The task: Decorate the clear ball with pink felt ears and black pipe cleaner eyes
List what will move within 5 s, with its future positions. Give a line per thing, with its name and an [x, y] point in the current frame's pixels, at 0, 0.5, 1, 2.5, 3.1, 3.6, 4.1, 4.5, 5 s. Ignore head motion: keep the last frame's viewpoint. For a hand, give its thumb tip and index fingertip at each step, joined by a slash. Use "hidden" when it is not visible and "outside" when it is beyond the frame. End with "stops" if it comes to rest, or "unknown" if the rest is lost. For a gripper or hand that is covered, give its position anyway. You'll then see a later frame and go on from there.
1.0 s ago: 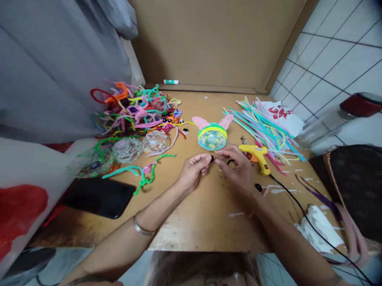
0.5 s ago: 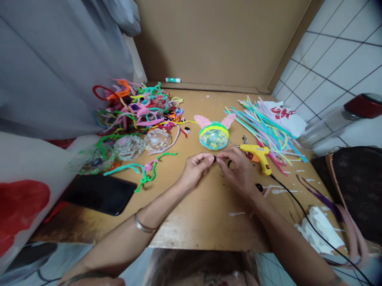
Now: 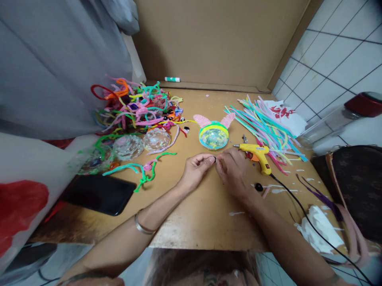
coiled black pipe cleaner eye: [215, 159] [212, 159] [213, 157] [215, 157] [219, 151] [221, 154] [222, 157] stops
left hand: [216, 159]/[215, 161] [213, 156]/[212, 160] [214, 157]/[213, 160] [214, 157]/[215, 164] [213, 167]/[219, 148] [214, 168]/[221, 151] [215, 169]/[223, 155] stops
right hand: [219, 159]/[217, 163] [218, 161]/[211, 161] [223, 158]/[220, 156] [217, 160]/[216, 159] [223, 153]/[222, 155] [222, 154]/[223, 155] [223, 156]/[223, 159] stops

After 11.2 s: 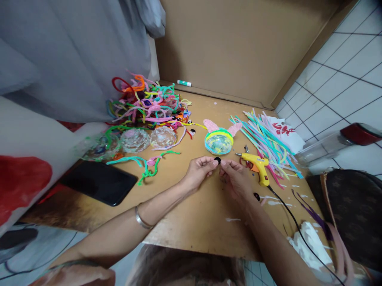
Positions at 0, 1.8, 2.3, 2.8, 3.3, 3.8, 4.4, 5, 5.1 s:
coiled black pipe cleaner eye: [217, 160] [214, 157] [210, 157] [211, 159] stops
yellow hot glue gun: [258, 164] [257, 155] [254, 163] [252, 165] stops
left hand: [221, 162]/[215, 167] [216, 160]/[214, 161] [214, 161]/[211, 163] stops
right hand: [221, 160]/[221, 167] [244, 160]/[251, 160] [242, 166]/[245, 162] [242, 168]/[245, 162] [242, 168]/[246, 159] [244, 168]/[248, 162] [245, 169]/[249, 160] [246, 169]/[250, 164] [246, 168]/[250, 164]

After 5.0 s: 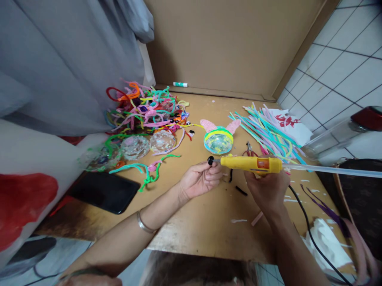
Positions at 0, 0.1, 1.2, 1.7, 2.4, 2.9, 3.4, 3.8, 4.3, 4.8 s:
coiled black pipe cleaner eye: [211, 160] [211, 161] [211, 160] [209, 156] [210, 150] [208, 143] [214, 143] stops
yellow hot glue gun: [255, 164] [254, 165] [258, 163] [263, 168] [269, 173] [273, 177] stops
left hand: [214, 164]/[211, 166] [214, 164]/[211, 166] [214, 164]/[211, 166] [212, 159]/[210, 161] [211, 150]/[208, 154] [205, 143]/[204, 145] [210, 143]/[211, 145] stops

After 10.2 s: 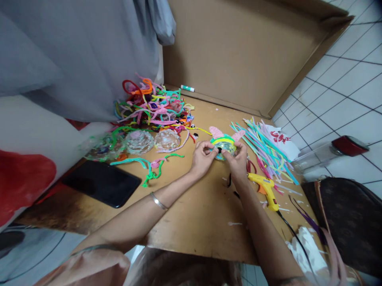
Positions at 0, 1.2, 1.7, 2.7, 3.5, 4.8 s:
short black pipe cleaner piece: [236, 195] [236, 195] [234, 191] [229, 184] [229, 163] [222, 171]
left hand: [217, 150]/[213, 149] [212, 151]/[211, 149] [231, 180]/[233, 179] [228, 184]/[226, 190] [232, 187]/[231, 189] [219, 172]/[223, 170]
right hand: [223, 150]/[235, 145] [246, 161]/[243, 163] [236, 195]/[233, 196] [232, 187]/[226, 186] [233, 168]/[226, 166] [226, 172]/[223, 176]

